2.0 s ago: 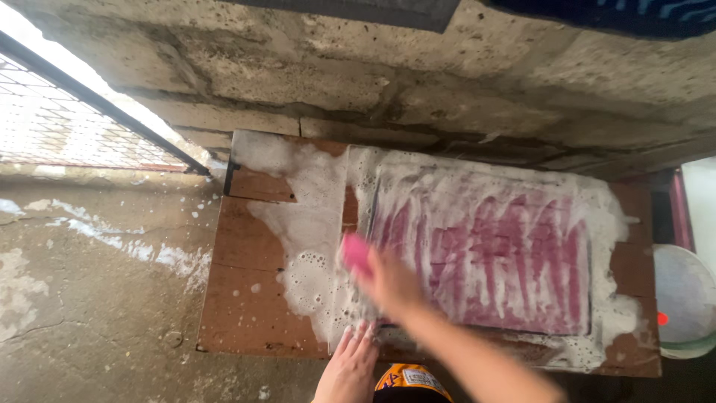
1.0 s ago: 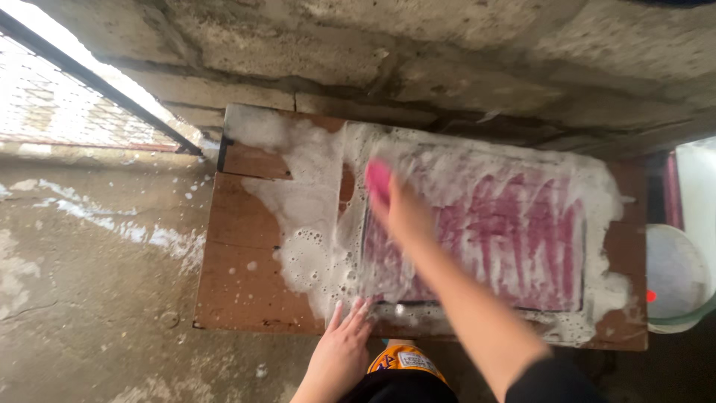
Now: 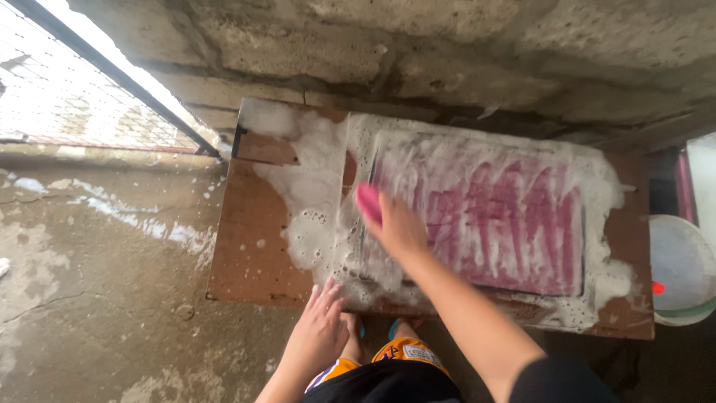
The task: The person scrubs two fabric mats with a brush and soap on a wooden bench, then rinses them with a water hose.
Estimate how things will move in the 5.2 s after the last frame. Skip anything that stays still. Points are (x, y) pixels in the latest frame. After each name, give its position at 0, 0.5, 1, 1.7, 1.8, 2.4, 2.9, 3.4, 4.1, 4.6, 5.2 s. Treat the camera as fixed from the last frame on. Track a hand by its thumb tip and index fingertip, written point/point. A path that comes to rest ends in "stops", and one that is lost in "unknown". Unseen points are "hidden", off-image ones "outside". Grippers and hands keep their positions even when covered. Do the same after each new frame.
pink scrub brush: (369, 204) (369, 189) (369, 188) (386, 134) (393, 143) (419, 137) (394, 135) (371, 130) (451, 122) (437, 120) (426, 111)
left hand: (342, 325)/(345, 300) (337, 315)/(339, 290) (360, 309)/(366, 280) (386, 233)/(387, 205) (387, 212)/(388, 186) (380, 212)/(384, 186) (383, 215)/(384, 194) (379, 219)/(384, 195) (369, 218)/(380, 193) stops
right hand: (365, 216)/(382, 198) (363, 202)/(379, 192) (364, 199)/(380, 182) (377, 147)/(397, 138) (387, 154)/(406, 140) (411, 140)/(429, 128) (391, 137)/(397, 140) (367, 139)/(380, 135) (447, 116)/(457, 110) (427, 114)/(438, 109) (418, 107)/(432, 99)

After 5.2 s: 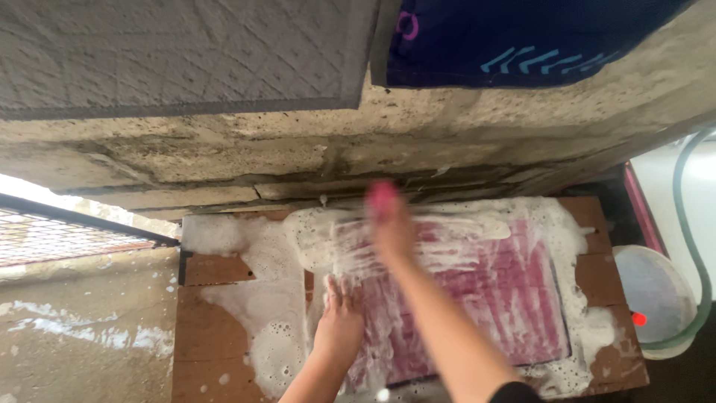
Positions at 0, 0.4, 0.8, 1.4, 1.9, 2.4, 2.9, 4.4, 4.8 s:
pink scrub brush: (381, 201) (325, 210) (450, 200) (439, 219) (457, 228) (458, 228) (364, 249) (348, 237) (340, 212)
left hand: (352, 315)/(356, 282) (353, 321)/(356, 288) (347, 321)/(356, 288) (343, 321)/(352, 286) (349, 327)/(356, 291) (350, 341)/(350, 306) (344, 338)/(345, 304) (340, 339)/(330, 317) (344, 341)/(333, 319)
right hand: (373, 201)/(385, 187) (318, 224)/(335, 207) (444, 203)/(456, 183) (430, 227)/(444, 210) (439, 234)/(462, 222) (444, 233)/(470, 222) (359, 264)/(372, 244) (341, 248)/(356, 235) (335, 228)/(350, 209)

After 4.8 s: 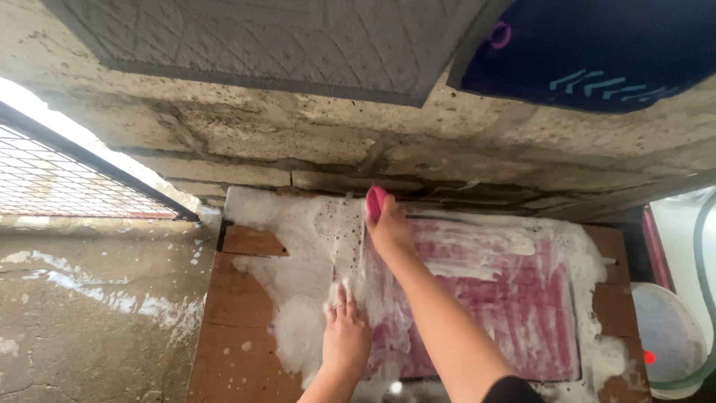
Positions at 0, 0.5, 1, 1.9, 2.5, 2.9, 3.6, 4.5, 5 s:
pink scrub brush: (376, 204) (376, 215) (387, 261) (482, 225) (545, 235) (558, 234) (596, 236) (437, 274) (475, 272)
left hand: (362, 328)/(353, 306) (360, 326)/(353, 310) (359, 327)/(352, 307) (367, 321)/(369, 271) (387, 327)/(384, 256) (385, 328)/(385, 246) (385, 325)/(384, 242) (383, 323)/(383, 246) (386, 322)/(384, 253)
right hand: (369, 219)/(385, 203) (372, 227)/(390, 211) (382, 271)/(399, 252) (475, 238)/(480, 218) (535, 237)/(534, 234) (553, 235)/(560, 233) (583, 241)/(593, 232) (444, 285)/(435, 274) (476, 289)/(476, 262)

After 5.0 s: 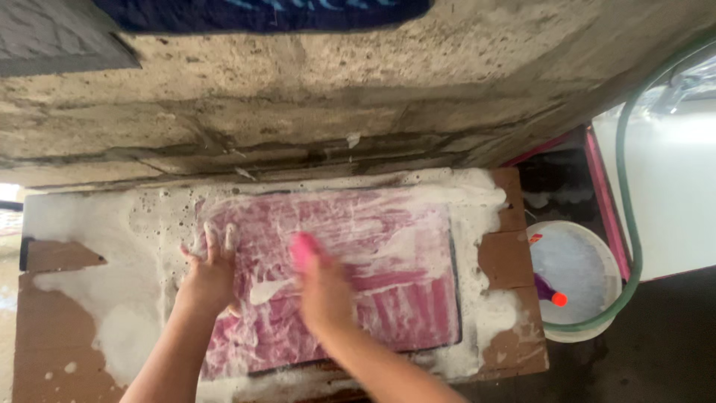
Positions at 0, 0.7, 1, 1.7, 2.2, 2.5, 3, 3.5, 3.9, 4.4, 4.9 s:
pink scrub brush: (305, 253) (273, 288) (427, 296) (428, 304) (292, 323) (214, 335) (201, 332) (186, 343) (268, 355) (287, 342) (210, 332)
left hand: (234, 318)/(233, 242) (234, 312)/(231, 240) (234, 311)/(233, 233) (233, 309)/(236, 230) (218, 262)/(238, 232) (240, 247)/(255, 222) (229, 251)/(243, 229) (224, 255)/(243, 227) (212, 333)/(215, 316) (212, 376)/(218, 365) outside/(198, 390)
right hand: (306, 272)/(307, 241) (267, 311)/(279, 284) (399, 298)/(413, 270) (408, 309)/(437, 299) (275, 333)/(298, 313) (203, 347)/(222, 318) (196, 349)/(208, 326) (175, 359)/(184, 326) (251, 372)/(276, 351) (272, 350)/(300, 327) (206, 351)/(220, 330)

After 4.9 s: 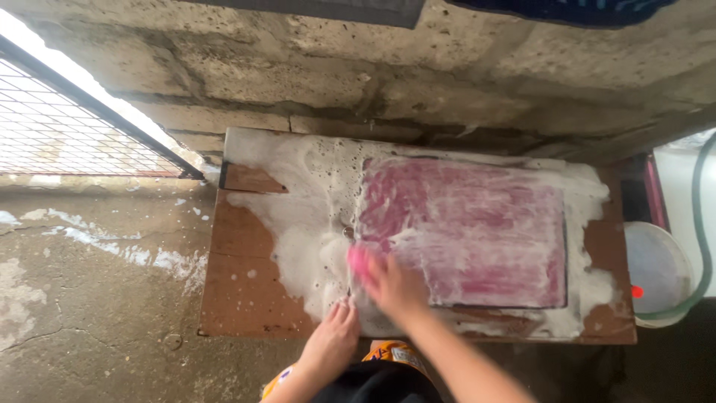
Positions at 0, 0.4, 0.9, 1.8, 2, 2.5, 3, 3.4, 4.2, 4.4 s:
pink scrub brush: (364, 264) (359, 238) (377, 144) (348, 245) (384, 279) (384, 280) (437, 278) (566, 265) (552, 250) (549, 254)
left hand: (351, 338)/(351, 310) (354, 336)/(349, 313) (356, 337)/(352, 315) (338, 346)/(335, 327) (337, 339)/(341, 311) (343, 328)/(351, 308) (379, 325)/(400, 301) (443, 307)/(456, 285) (506, 293)/(515, 260) (507, 284)/(514, 253)
right hand: (362, 278)/(369, 264) (355, 251)/(371, 228) (369, 155)/(386, 133) (340, 254)/(354, 242) (376, 286)/(385, 279) (380, 295)/(391, 286) (431, 287)/(445, 264) (550, 278)/(567, 263) (549, 264)/(562, 242) (548, 267)/(562, 247)

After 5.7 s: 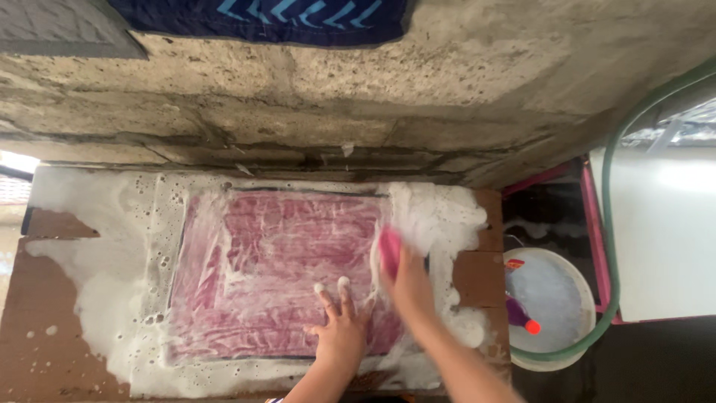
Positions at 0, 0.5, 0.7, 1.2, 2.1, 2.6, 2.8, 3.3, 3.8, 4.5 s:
pink scrub brush: (389, 253) (385, 296) (386, 238) (377, 307) (330, 260) (283, 326) (285, 275) (268, 261) (225, 192) (180, 181)
left hand: (358, 330)/(371, 298) (357, 327)/(370, 297) (356, 326)/(371, 299) (354, 331)/(362, 302) (271, 346)/(260, 288) (249, 329)/(253, 287) (247, 328)/(254, 288) (230, 331)/(238, 291) (183, 389)/(188, 352) (190, 398)/(198, 367)
right hand: (381, 260)/(399, 237) (377, 301)/(396, 267) (376, 252)/(395, 223) (373, 315)/(386, 282) (327, 279)/(344, 253) (281, 322)/(298, 319) (281, 292)/(297, 272) (258, 271)/(278, 263) (220, 210)/(234, 189) (172, 197)/(190, 177)

